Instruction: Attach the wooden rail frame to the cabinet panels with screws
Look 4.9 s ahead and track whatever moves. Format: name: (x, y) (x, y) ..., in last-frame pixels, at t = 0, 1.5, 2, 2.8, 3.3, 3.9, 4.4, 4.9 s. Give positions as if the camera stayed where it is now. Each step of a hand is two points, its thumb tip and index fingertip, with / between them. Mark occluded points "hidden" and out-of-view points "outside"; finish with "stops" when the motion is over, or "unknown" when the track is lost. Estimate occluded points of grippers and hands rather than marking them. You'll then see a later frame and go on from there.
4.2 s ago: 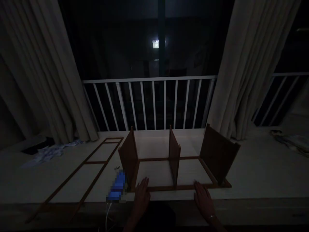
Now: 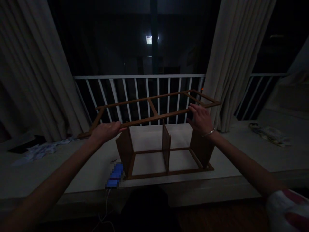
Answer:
wooden rail frame: (153, 108) (166, 126) (167, 127) (166, 128) (166, 128) (168, 127) (176, 125) (190, 126)
wooden cabinet base with three panels: (167, 147) (167, 147) (167, 147) (167, 147) (167, 147) (166, 146) (175, 145) (186, 145)
right hand: (190, 120)/(190, 109) (192, 131)/(196, 132) (193, 132)/(197, 133) (196, 135)/(195, 127) (174, 167)/(176, 157) (168, 161)/(170, 156) (178, 158)/(179, 155) (190, 158)/(192, 156)

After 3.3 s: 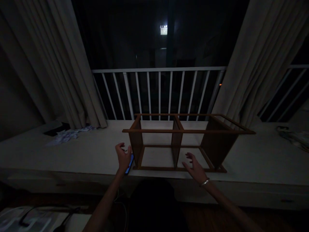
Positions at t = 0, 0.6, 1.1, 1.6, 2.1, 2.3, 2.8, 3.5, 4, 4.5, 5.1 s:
wooden rail frame: (179, 123) (180, 123) (189, 121) (204, 123) (204, 123) (204, 123) (205, 123) (199, 122) (197, 121) stops
wooden cabinet base with three panels: (176, 143) (177, 141) (186, 141) (198, 143) (198, 143) (198, 143) (199, 143) (195, 142) (192, 141) stops
left hand: (130, 147)/(125, 144) (138, 153)/(138, 155) (148, 155)/(147, 155) (161, 157)/(160, 155) (161, 158)/(160, 156) (161, 158)/(159, 155) (160, 157)/(158, 155) (156, 154)/(154, 152) (154, 153)/(152, 151) (147, 166)/(147, 160) (147, 162)/(148, 156)
right hand: (186, 163)/(188, 153) (179, 157)/(180, 152) (189, 155)/(190, 152) (202, 157)/(205, 154) (202, 157)/(205, 155) (202, 157)/(205, 155) (202, 158)/(204, 155) (198, 156)/(199, 154) (195, 155)/(197, 152) (190, 168)/(193, 166) (172, 164)/(170, 158)

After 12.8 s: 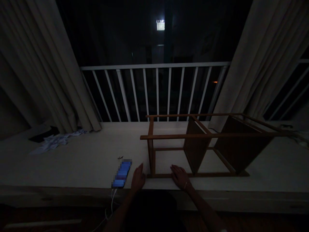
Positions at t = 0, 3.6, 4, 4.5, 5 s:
small metal screw: hidden (112, 164) (127, 133) (148, 133) (148, 135)
left hand: (143, 174)/(143, 165) (114, 164)/(114, 167) (126, 133)/(126, 132) (147, 132)/(149, 133) (146, 135)/(148, 136)

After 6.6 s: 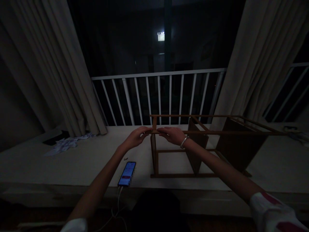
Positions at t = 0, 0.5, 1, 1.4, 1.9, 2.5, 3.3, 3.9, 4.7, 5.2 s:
left hand: (148, 135)/(153, 130) (149, 134)/(154, 131) (149, 136)/(154, 134) (148, 137)/(153, 134) (148, 138)/(152, 134) (148, 136)/(152, 135) (149, 136)/(151, 133) (148, 135)/(148, 133) (118, 157)/(118, 158) (121, 174)/(121, 175)
right hand: (161, 136)/(159, 129) (161, 134)/(158, 129) (161, 136)/(158, 132) (160, 137)/(157, 132) (160, 139)/(157, 134) (158, 137)/(157, 135) (153, 136)/(149, 134) stops

